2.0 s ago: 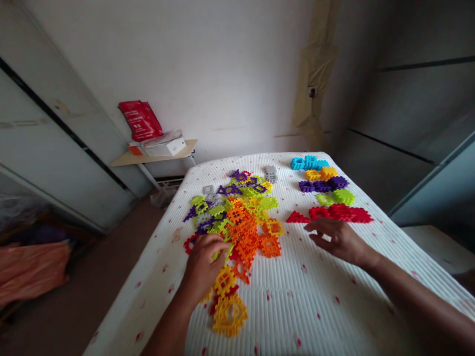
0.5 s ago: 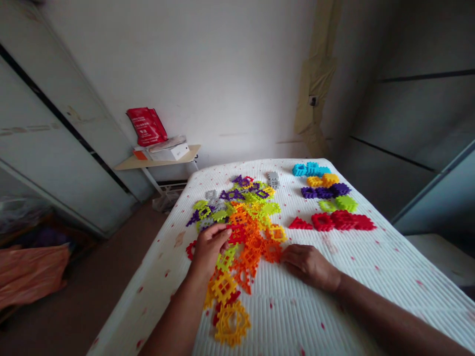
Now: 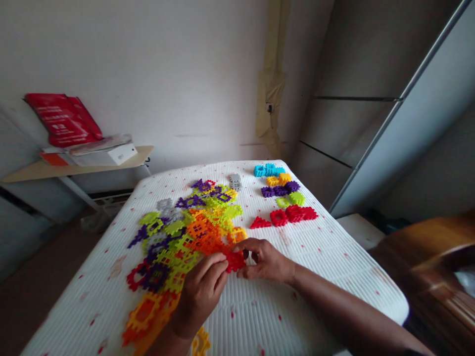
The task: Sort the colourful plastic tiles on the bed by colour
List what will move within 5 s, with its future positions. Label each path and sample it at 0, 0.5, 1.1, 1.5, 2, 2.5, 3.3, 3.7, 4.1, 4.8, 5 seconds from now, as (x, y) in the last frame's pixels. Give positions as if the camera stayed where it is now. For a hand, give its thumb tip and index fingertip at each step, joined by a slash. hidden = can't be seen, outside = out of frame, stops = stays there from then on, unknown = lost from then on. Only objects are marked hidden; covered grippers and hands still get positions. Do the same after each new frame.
red square lattice tile: (233, 260) (272, 227) (299, 208) (298, 210) hidden hidden hidden hidden hidden hidden hidden
red ring tile: (138, 277) (138, 277) (138, 277) (138, 277) (138, 277) (151, 267) (172, 252) (219, 239) (229, 251) hidden hidden
left hand: (222, 267)/(229, 265) (218, 268)/(225, 260) (216, 263)/(222, 258) (215, 263)/(221, 257) (121, 258)/(126, 250) unknown
right hand: (239, 279)/(233, 254) (277, 237)/(264, 216) (301, 214)/(291, 200) (302, 215)/(291, 201) (289, 225)/(281, 213) (255, 265)/(250, 269) (255, 261)/(250, 263) (237, 250)/(233, 230) (229, 254)/(223, 236) (283, 219)/(273, 207) (283, 220)/(274, 208)

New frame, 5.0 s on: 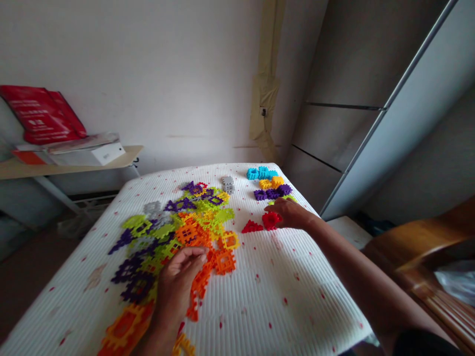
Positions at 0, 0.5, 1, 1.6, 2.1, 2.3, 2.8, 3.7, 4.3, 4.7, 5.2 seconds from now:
red triangular tile: (166, 341) (166, 341) (166, 341) (166, 341) (169, 341) (172, 331) (196, 270) (209, 258) (208, 260) (206, 267) (209, 274)
yellow four-hole square tile: (159, 329) (159, 329) (159, 329) (176, 295) stops
left hand: (203, 255)/(201, 253) (161, 248)/(159, 245) (123, 324)/(133, 320) (164, 331)/(175, 299) (164, 335)/(157, 344) (159, 329)/(160, 332) (188, 270)/(188, 267) (204, 256)/(203, 263) (207, 254)/(207, 263) (205, 259)/(205, 264) (207, 267)/(206, 274)
right hand: (274, 224)/(265, 211) (271, 224)/(263, 213) (235, 295)/(230, 296) (202, 301)/(200, 295) (204, 295)/(209, 296) (206, 292)/(213, 293) (217, 266)/(212, 267) (226, 256)/(223, 262) (214, 274)/(213, 278) (211, 283)/(209, 285) (218, 266)/(214, 266)

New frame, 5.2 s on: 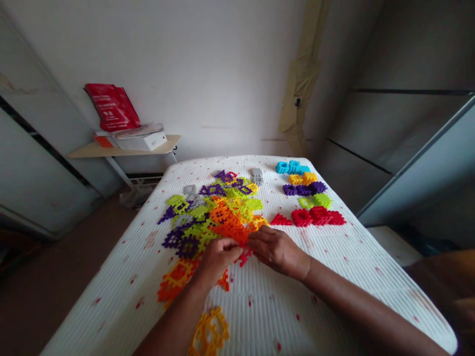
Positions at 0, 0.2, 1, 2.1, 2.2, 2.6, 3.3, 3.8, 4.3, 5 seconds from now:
red triangular tile: (244, 255) (247, 258) (282, 216) stops
yellow four-hole square tile: (217, 267) (217, 267) (217, 267) (217, 267) (217, 267) (214, 258) (210, 260) stops
yellow round tile: (210, 332) (210, 332) (210, 332) (209, 341) (209, 336) (212, 284) (209, 286) stops
red square frame tile: (232, 175) (232, 175) (232, 175) (232, 175) (232, 175) (232, 175) (232, 175) (227, 176) (229, 188) (235, 220)
left hand: (242, 249)/(240, 255) (245, 251)/(244, 256) (241, 242)/(241, 244) outside/(221, 311) outside/(224, 314) (213, 294)/(214, 258) (163, 227)/(161, 211) (166, 216)/(164, 211) (176, 214)/(176, 209) (171, 216)/(173, 213)
right hand: (253, 250)/(248, 249) (252, 255)/(248, 253) (282, 220)/(283, 215) (263, 263)/(264, 266) (260, 262)/(263, 266) (250, 252)/(246, 250) (242, 185)/(237, 181) (226, 183)/(225, 179) unknown

